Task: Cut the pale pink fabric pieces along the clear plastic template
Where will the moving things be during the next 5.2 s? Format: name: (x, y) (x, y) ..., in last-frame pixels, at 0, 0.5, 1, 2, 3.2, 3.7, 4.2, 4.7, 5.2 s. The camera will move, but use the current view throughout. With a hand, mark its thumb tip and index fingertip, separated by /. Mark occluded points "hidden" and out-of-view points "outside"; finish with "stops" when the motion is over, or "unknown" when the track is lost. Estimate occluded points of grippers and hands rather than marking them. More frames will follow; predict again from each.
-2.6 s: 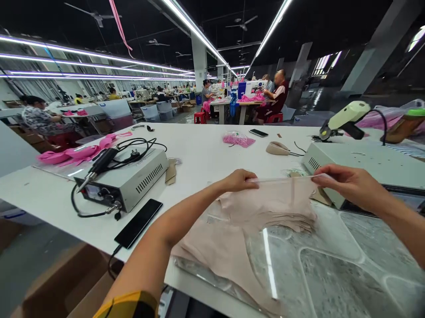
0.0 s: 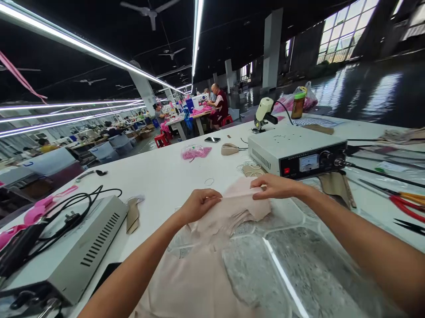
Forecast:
pale pink fabric piece: (234, 206) (270, 233) (288, 262) (298, 274) (296, 269) (281, 267) (284, 269) stops
left hand: (218, 199)/(222, 203) (245, 222)/(245, 229) (267, 245)/(268, 252) (324, 260)/(321, 258) (313, 250)/(314, 253) (312, 259)/(319, 266) (310, 261)/(313, 262) (308, 257)/(311, 260) (301, 257)/(304, 257)
right hand: (253, 199)/(260, 199) (322, 231)/(322, 237) (354, 250)/(344, 248) (352, 275)/(341, 277) (324, 256)/(329, 272) (321, 259)/(322, 272) (325, 261)/(331, 273) (322, 256)/(321, 263) (325, 257)/(335, 271)

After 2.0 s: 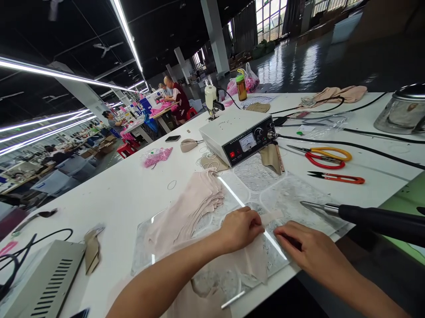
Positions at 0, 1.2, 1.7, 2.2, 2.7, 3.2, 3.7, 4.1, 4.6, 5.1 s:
pale pink fabric piece: (239, 254) (236, 251) (226, 254) (228, 255) (228, 254) (228, 252) (229, 246) (235, 244) (237, 241) (237, 240)
left hand: (262, 230)/(260, 229) (252, 226)/(253, 228) (251, 234)/(258, 237) (250, 236)/(251, 237) (248, 234)/(250, 236) (244, 236)/(245, 236) (260, 255)/(265, 247) (258, 255)/(265, 244) (256, 249)/(266, 233) (254, 248)/(266, 231)
right hand: (278, 236)/(274, 239) (256, 229)/(264, 240) (255, 233)/(259, 243) (258, 233)/(265, 240) (255, 230)/(258, 235) (259, 228)/(268, 238) (281, 219)/(279, 218) (282, 211)/(271, 208) (289, 223)/(273, 213) (289, 220)/(276, 212)

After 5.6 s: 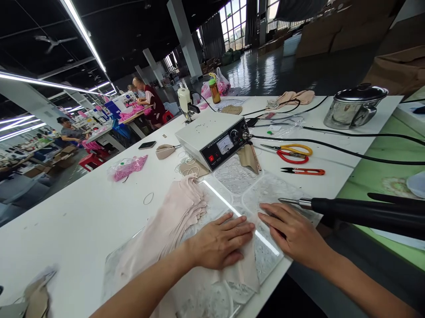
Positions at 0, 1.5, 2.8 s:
pale pink fabric piece: (226, 256) (226, 269) (229, 269)
black-handled hot cutting pen: (352, 211) hidden (295, 225)
left hand: (241, 258)/(251, 236) (243, 261)/(254, 244) (242, 261)/(253, 240)

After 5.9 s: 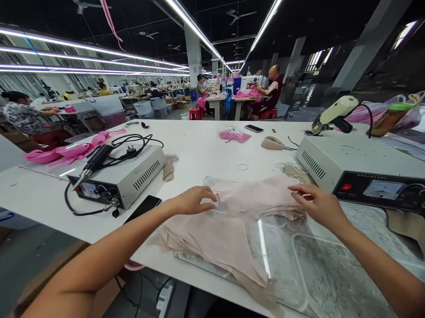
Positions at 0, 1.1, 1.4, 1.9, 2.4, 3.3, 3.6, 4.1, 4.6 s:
pale pink fabric piece: (256, 194) (259, 192) (224, 239) (220, 242) stops
pale pink fabric piece: hidden hidden (262, 194) (262, 194) (261, 194) (290, 201) (275, 192) (275, 194) (281, 200)
left hand: (215, 206)/(217, 204) (240, 179)/(240, 179) (192, 213)/(197, 218) (174, 237)/(185, 238) (241, 188)/(242, 182) (285, 190)/(282, 194) (276, 180)/(276, 178) (273, 184)/(274, 187) (292, 185)/(292, 188)
right hand: (291, 193)/(285, 190) (285, 183)/(285, 180) (264, 247)/(256, 256) (271, 268)/(262, 266) (275, 176)/(278, 179) (329, 202)/(323, 202) (319, 186)/(319, 184) (301, 192)/(302, 194) (311, 199)/(311, 200)

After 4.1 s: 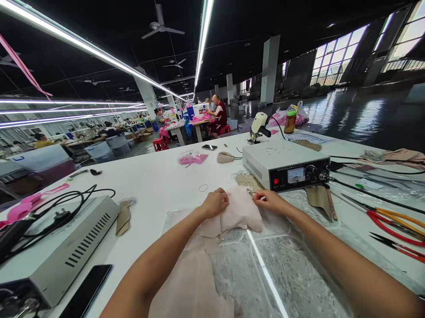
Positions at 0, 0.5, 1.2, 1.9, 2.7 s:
pale pink fabric piece: (234, 209) (232, 218) (263, 269) (274, 277) (271, 278)
left hand: (227, 202)/(228, 204) (232, 202)/(233, 205) (252, 239)/(250, 245) (305, 271)/(302, 272) (300, 266)/(298, 270)
right hand: (250, 201)/(253, 201) (250, 208)/(253, 208) (309, 254)/(310, 259) (341, 284)/(336, 293) (307, 266)/(310, 280)

